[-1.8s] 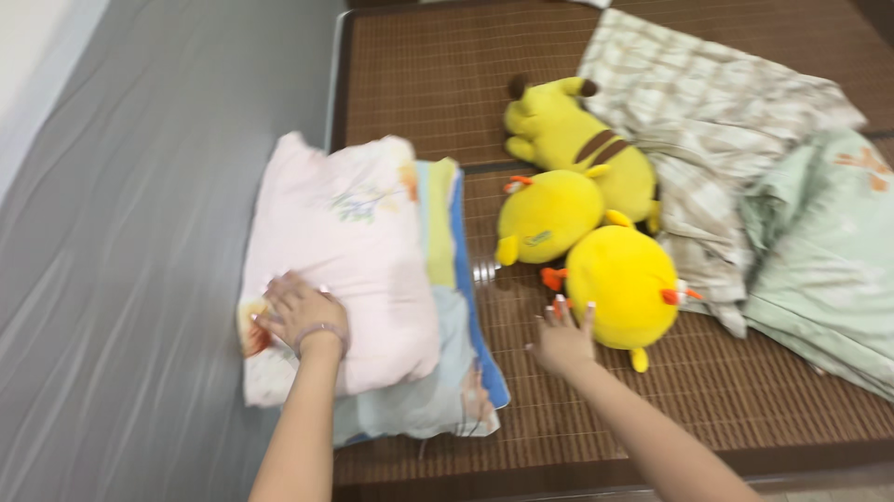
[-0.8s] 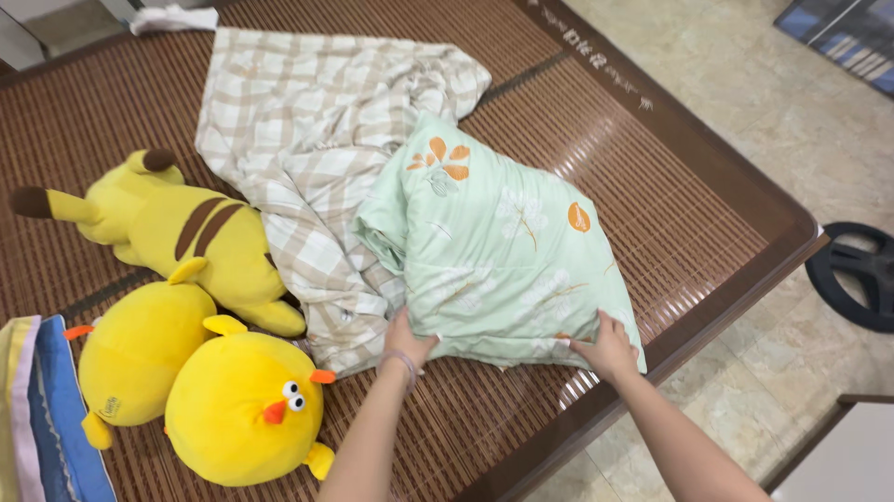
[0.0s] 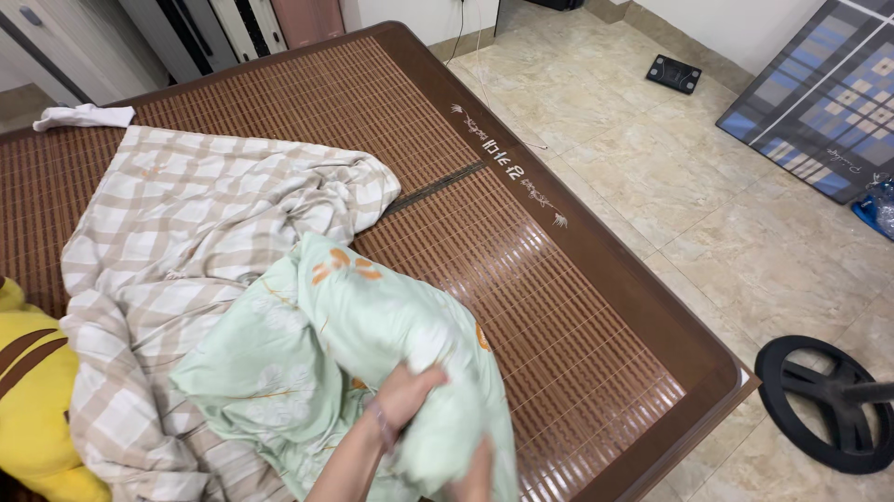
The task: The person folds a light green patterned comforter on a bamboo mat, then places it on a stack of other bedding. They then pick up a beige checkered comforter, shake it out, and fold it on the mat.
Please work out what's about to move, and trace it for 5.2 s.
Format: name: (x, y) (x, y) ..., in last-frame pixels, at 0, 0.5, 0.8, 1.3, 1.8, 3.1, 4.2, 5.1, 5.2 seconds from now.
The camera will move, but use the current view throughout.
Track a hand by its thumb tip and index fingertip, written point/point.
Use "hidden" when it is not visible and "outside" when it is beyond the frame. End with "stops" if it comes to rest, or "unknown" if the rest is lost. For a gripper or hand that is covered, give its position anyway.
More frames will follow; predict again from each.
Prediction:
light green leaf-patterned comforter: (370, 370) (437, 318) (428, 335) (442, 347) (501, 376) (553, 385) (525, 365) (501, 360) (514, 360)
left hand: (441, 376)/(443, 361) (352, 389)/(298, 389) (353, 458)/(289, 494) (340, 496)/(333, 478) outside outside outside outside/(369, 489) outside/(397, 453)
right hand: (421, 448)/(434, 402) (639, 297)/(659, 289) (572, 380)/(609, 355) (644, 320)/(658, 313) (594, 428)/(592, 362) (705, 248)/(698, 244) (578, 363)/(566, 326) (458, 427)/(453, 397) (474, 395)/(459, 391)

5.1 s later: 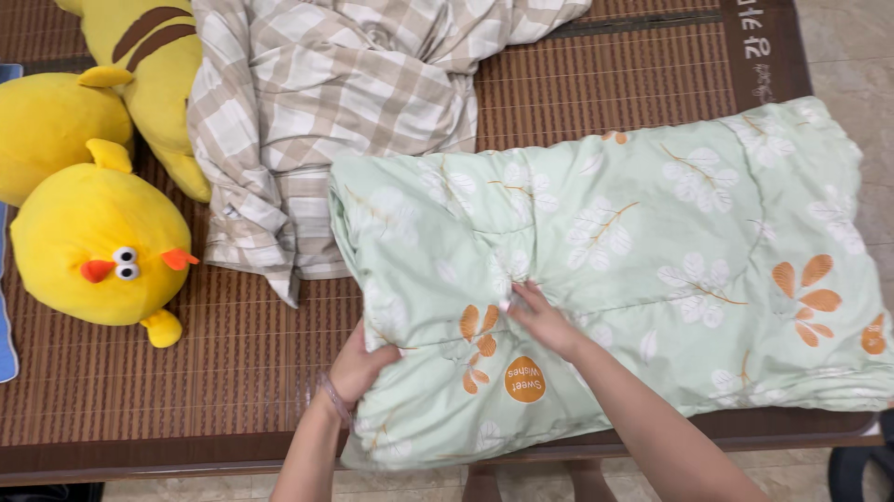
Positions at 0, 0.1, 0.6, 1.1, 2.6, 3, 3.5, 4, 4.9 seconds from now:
light green leaf-patterned comforter: (601, 279) (619, 287) (668, 303) (563, 288) (512, 293) (526, 289) (510, 280) (408, 276) (369, 279)
left hand: (400, 353)/(398, 309) (441, 358)/(439, 298) (503, 341)/(491, 295) (489, 361)/(465, 325) (539, 309)/(504, 273) (595, 296)/(572, 256) (552, 309)/(541, 277) (326, 350)/(354, 345) (340, 230)/(312, 191)
right hand: (506, 311)/(515, 282) (543, 294)/(527, 280) (790, 302)/(774, 296) (813, 339)/(836, 336) (674, 281)/(653, 292) (697, 278)/(660, 283) (629, 296)/(632, 284) (355, 414)/(347, 352) (379, 398)/(367, 372)

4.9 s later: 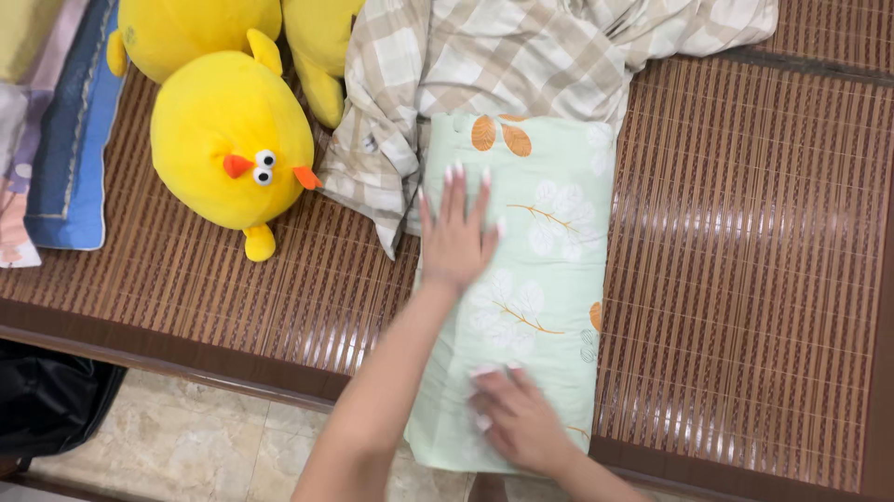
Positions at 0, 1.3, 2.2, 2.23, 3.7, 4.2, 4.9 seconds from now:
light green leaf-patterned comforter: (514, 286) (517, 320) outside outside outside outside outside
left hand: (497, 225)/(482, 177) (398, 433)/(418, 369) outside outside outside outside (188, 198)/(206, 150)
right hand: (488, 415)/(481, 383) (657, 305)/(602, 297) (95, 181)/(105, 185) (83, 166)/(95, 172) outside outside (405, 257)/(451, 232)

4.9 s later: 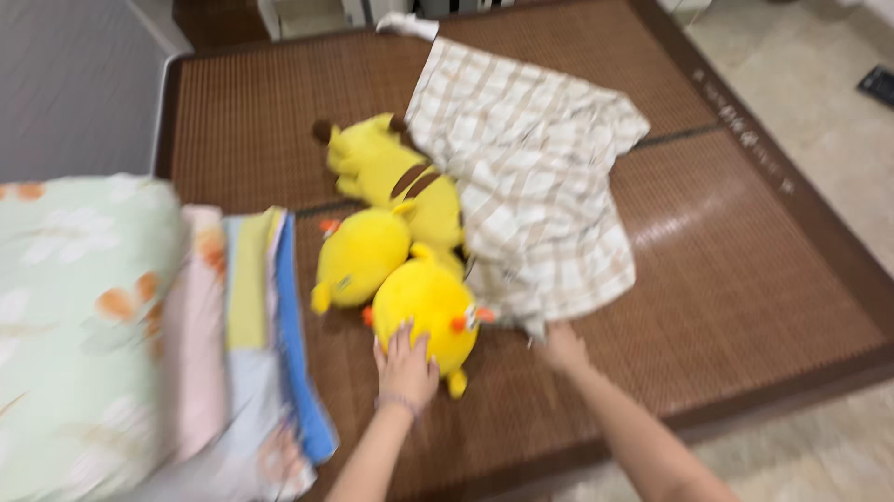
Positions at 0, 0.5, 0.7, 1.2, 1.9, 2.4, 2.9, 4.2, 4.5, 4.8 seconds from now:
beige checkered comforter: (531, 181) (533, 173) (543, 167) (561, 201) (766, 223) (775, 229) (748, 245) (758, 265) (693, 277) (690, 267)
left hand: (437, 370)/(430, 338) (503, 350)/(494, 333) (487, 317)/(473, 319) (558, 311)/(549, 311) (728, 236)/(695, 200) (744, 142)/(726, 134) outside outside outside outside
right hand: (533, 344)/(546, 316) (480, 309)/(490, 283) (473, 321)/(466, 302) (616, 348)/(623, 320) outside outside outside outside outside/(864, 235) (877, 270)/(851, 256)

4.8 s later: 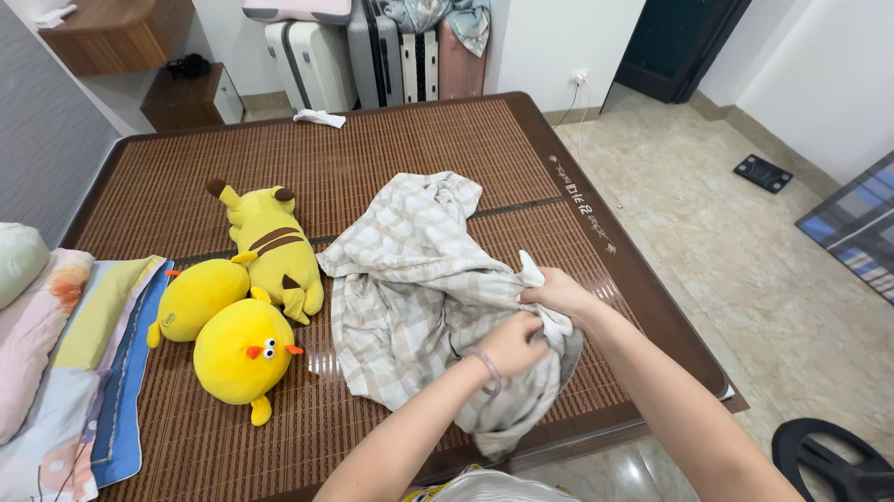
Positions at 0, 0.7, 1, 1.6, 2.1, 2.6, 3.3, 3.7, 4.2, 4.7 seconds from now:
beige checkered comforter: (440, 307) (496, 337) (468, 323) (467, 335) (475, 335) (452, 337) (463, 343) (495, 347) (506, 331) (527, 295)
left hand: (544, 345)/(551, 329) (420, 244)/(420, 231) (536, 297)/(552, 261) (446, 267)/(472, 273) (432, 279)/(442, 277) (520, 305)/(515, 292) (567, 310)/(554, 258) (666, 346)/(667, 320) (752, 362)/(762, 337) (790, 272)/(822, 260)
right hand: (522, 302)/(516, 292) (617, 250)/(610, 257) (561, 219)/(547, 227) (527, 329)/(521, 322) (537, 304)/(528, 309) (525, 253)/(523, 244) (584, 280)/(577, 265) (756, 324)/(738, 311) (806, 358)/(795, 333) outside

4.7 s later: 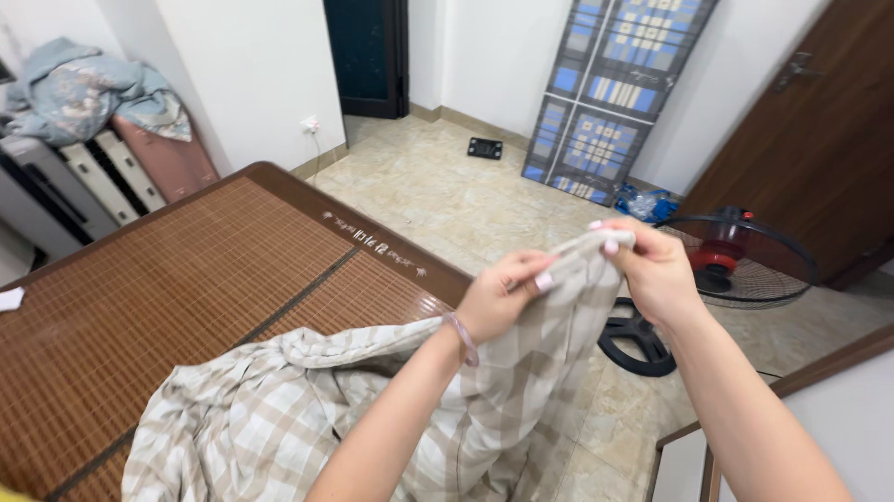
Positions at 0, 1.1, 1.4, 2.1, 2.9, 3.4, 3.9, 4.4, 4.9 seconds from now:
beige checkered comforter: (384, 411) (471, 380) (479, 364) (447, 379) (488, 369) (500, 373) (332, 242) (337, 339) (330, 364)
left hand: (549, 285)/(559, 265) (597, 272)/(607, 259) (543, 192)/(544, 209) (504, 345)/(506, 323) (549, 303)/(532, 292) (507, 308)/(518, 298) (347, 26)/outside (374, 203)/(383, 183) (401, 279)/(400, 260)
right hand: (604, 247)/(597, 231) (664, 240)/(654, 221) (701, 219)/(683, 213) (668, 161)/(662, 162) (782, 188)/(753, 193) (806, 167)/(785, 175) (546, 69)/(549, 46) (420, 221)/(425, 155) (453, 238)/(442, 223)

